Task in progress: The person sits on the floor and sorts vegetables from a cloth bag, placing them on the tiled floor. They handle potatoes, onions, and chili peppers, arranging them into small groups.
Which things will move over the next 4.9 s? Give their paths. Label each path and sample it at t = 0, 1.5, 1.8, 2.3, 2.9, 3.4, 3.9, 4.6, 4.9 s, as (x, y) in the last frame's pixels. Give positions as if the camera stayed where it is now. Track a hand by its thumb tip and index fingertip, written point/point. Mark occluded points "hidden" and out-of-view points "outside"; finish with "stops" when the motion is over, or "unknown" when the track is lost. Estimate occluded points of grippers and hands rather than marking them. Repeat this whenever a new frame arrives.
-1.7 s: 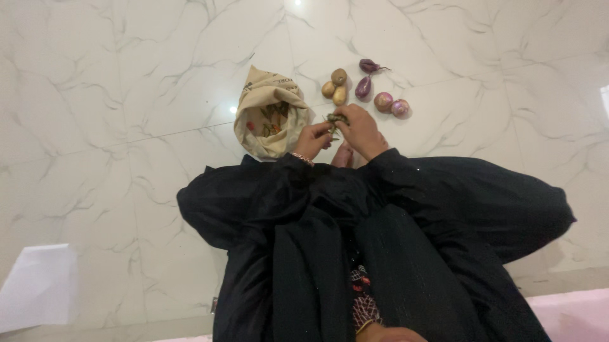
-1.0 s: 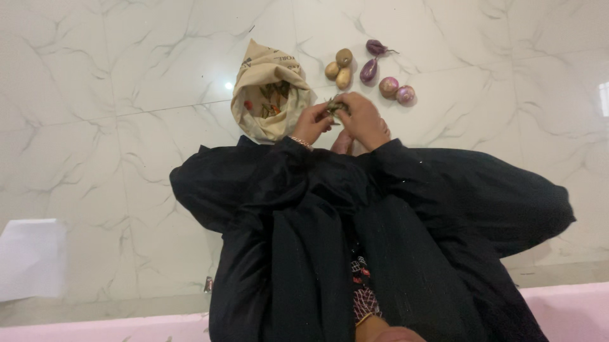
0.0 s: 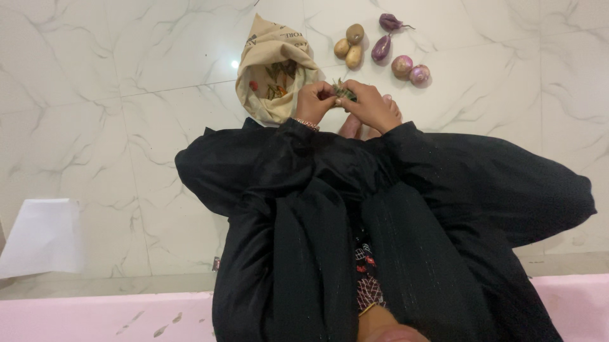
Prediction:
green checkered cloth: (344, 93) (364, 71) (358, 72) (355, 80) (352, 83) (346, 83) stops
left hand: (339, 97)/(335, 96) (331, 101)/(332, 95) (336, 95)/(334, 87) (336, 86)/(335, 76) (339, 81)/(336, 63) (286, 85)/(267, 63) (279, 74)/(279, 72) (318, 78)/(318, 63) (322, 80)/(325, 71)
right hand: (337, 100)/(339, 91) (358, 76)/(359, 65) (356, 78)/(357, 62) (350, 85)/(350, 71) (347, 87)/(347, 74) (345, 89)/(346, 74) (343, 92)/(342, 77) (338, 92)/(334, 76) (344, 90)/(342, 72)

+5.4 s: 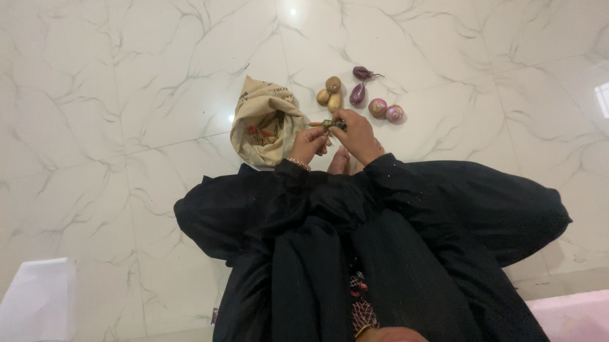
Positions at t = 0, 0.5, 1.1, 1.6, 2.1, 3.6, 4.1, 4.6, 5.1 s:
small bunch of orange chilies: (324, 134) (326, 133) (320, 130) (322, 121) (320, 118) (320, 133) (326, 134) (324, 128) (329, 135)
left hand: (324, 137)/(330, 130) (323, 135)/(328, 124) (324, 134)/(328, 126) (321, 131)/(324, 124) (319, 129)/(323, 121) (325, 135)/(330, 129) (324, 136)/(330, 126) (325, 131)/(322, 114) (331, 145)/(332, 121)

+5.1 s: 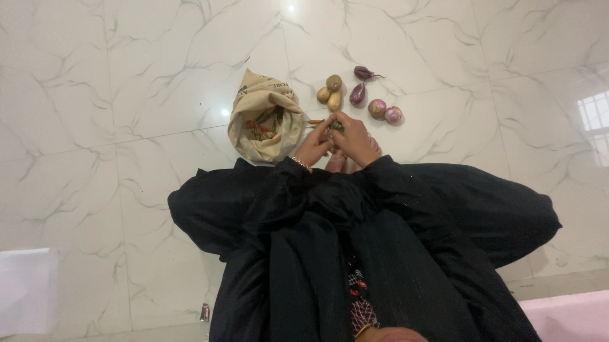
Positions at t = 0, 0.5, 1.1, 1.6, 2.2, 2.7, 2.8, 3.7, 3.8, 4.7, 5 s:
green checkered cloth: (336, 125) (330, 130) (327, 168) (327, 169) (327, 169) (324, 159) (325, 148) (322, 146) (322, 146) (317, 167) (318, 151)
small bunch of orange chilies: (329, 133) (324, 125) (317, 124) (323, 124) (318, 118) stops
left hand: (331, 142)/(332, 119) (328, 133)/(329, 131) (315, 121)/(312, 122) (320, 126)/(316, 124) (316, 128)/(317, 125) (290, 110)/(287, 105) (271, 113)/(268, 110) (279, 91)/(270, 86) (277, 94)/(269, 85) (275, 104)/(277, 97) (280, 115)/(281, 99)
right hand: (331, 130)/(330, 121) (326, 135)/(329, 130) (330, 168)/(328, 167) (337, 168)/(325, 166) (337, 167)/(327, 164) (333, 153)/(326, 141) (335, 143)/(327, 139) (330, 140)/(323, 136) (332, 143)/(325, 138) (327, 161)/(319, 162) (326, 142)/(320, 139)

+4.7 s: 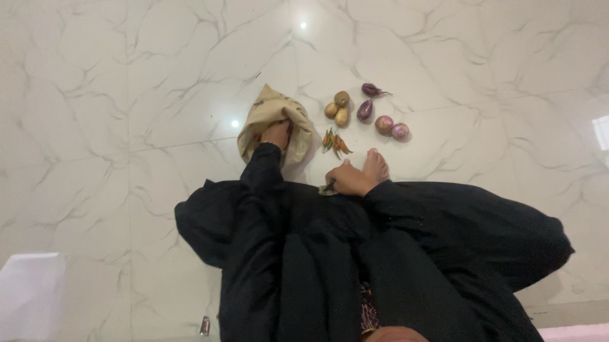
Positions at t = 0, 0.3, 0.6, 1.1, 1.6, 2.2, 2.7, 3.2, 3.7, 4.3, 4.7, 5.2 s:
green checkered cloth: (327, 188) (329, 173) (341, 138) (338, 149) (339, 154) (353, 144) (351, 144) (350, 145) (345, 148) (347, 143) (339, 149) (338, 139)
striped purple eggplant: hidden (291, 133) (333, 157) (332, 166) (332, 154) (337, 149) (338, 147) (338, 150) (335, 152) (340, 159) (332, 160) (331, 159)
left hand: (289, 127)/(291, 120) (294, 138)/(295, 123) (323, 147)/(333, 145) (328, 148)/(337, 148) (332, 155)/(337, 145) (340, 163)/(332, 135) (338, 160)/(335, 140) (339, 162)/(333, 140) (336, 163)/(335, 143) (337, 168)/(342, 149) (329, 150)/(334, 142) (329, 150)/(331, 145)
right hand: (337, 183)/(329, 184) (337, 165)/(331, 162) (350, 143)/(347, 141) (343, 157)/(339, 139) (343, 157)/(339, 147) (350, 147)/(348, 138) (352, 147)/(346, 138) (349, 149)/(346, 138) (347, 152)/(343, 140) (352, 147)/(347, 140) (345, 154)/(337, 149) (339, 153)/(338, 149)

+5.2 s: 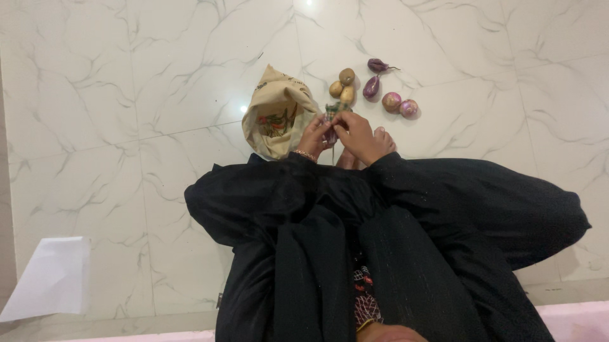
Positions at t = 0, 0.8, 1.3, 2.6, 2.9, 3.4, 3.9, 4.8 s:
green checkered cloth: (336, 111) (336, 119) (340, 113) (362, 98) (379, 77) (367, 80) (317, 75) (378, 92)
striped purple eggplant: (330, 133) (334, 133) (341, 132) (364, 74) (397, 65) (397, 71) (387, 82) (387, 82)
left hand: (328, 123)/(331, 118) (327, 124)/(331, 119) (334, 130)/(336, 119) (366, 139)/(366, 137) (369, 169)/(363, 167) (356, 178)/(343, 175) (283, 133)/(283, 128) (283, 125)/(282, 121)
right hand: (337, 126)/(336, 122) (336, 123)/(336, 117) (347, 118)/(345, 111) (363, 90)/(368, 88) (383, 69)/(388, 71) (376, 71)/(379, 73) (317, 70)/(323, 67) (380, 88)/(381, 82)

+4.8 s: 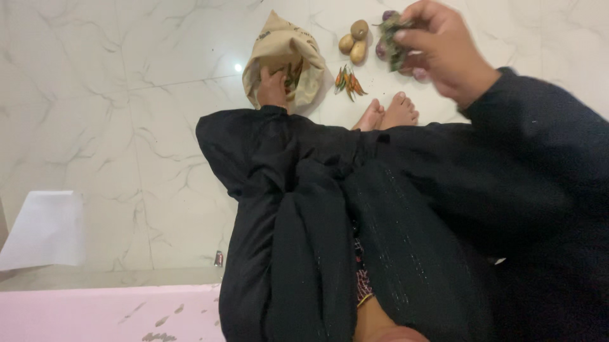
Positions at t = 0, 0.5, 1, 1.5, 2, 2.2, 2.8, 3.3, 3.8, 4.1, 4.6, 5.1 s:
green checkered cloth: (395, 43) (359, 65) (380, 78) (363, 98) (356, 117) (365, 104) (376, 96) (385, 102) (380, 112) (388, 115) (405, 104) (411, 95)
red-orange chili: hidden hidden (294, 86) (353, 109) (356, 127) (359, 120) (362, 103) (374, 117) (366, 118) (368, 117) (340, 95) (339, 98)
left hand: (282, 79)/(282, 75) (280, 77)/(279, 68) (294, 88)/(292, 86) (353, 117)/(357, 102) (357, 119)/(366, 112) (358, 121)/(365, 102) (360, 119)/(347, 80) (371, 124)/(368, 87) (375, 121)/(374, 98) (369, 119)/(372, 112) (332, 99)/(331, 90) (320, 101)/(322, 100)
right hand: (398, 38)/(400, 30) (358, 63)/(356, 53) (383, 73)/(379, 64) (370, 106)/(362, 103) (364, 120)/(353, 102) (371, 111)/(359, 95) (386, 95)/(377, 84) (380, 106)/(374, 101) (378, 119)/(376, 110) (384, 121)/(380, 114) (398, 109)/(393, 100) (407, 100)/(401, 88)

